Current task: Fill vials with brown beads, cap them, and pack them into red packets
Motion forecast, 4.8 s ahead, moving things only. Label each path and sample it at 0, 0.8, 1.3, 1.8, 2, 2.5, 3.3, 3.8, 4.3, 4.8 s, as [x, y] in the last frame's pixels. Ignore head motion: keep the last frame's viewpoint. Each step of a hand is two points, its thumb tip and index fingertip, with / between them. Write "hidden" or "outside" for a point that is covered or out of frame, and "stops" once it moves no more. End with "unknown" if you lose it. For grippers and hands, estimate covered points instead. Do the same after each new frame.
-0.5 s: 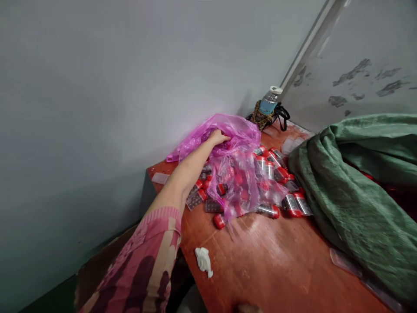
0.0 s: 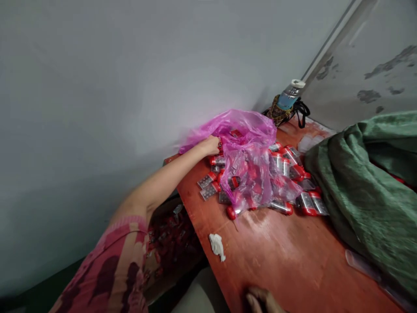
small stack of red packets: [220, 146] [235, 229] outside [299, 290] [283, 288] outside stops
single red packet: hidden hidden hidden [247, 272] [244, 269] [267, 287] outside outside outside outside
left hand: [217, 150]/[217, 145] [246, 240]/[243, 188] outside/[290, 260] [258, 258]/[259, 258] [254, 255]/[254, 252] outside/[271, 253] outside outside outside outside

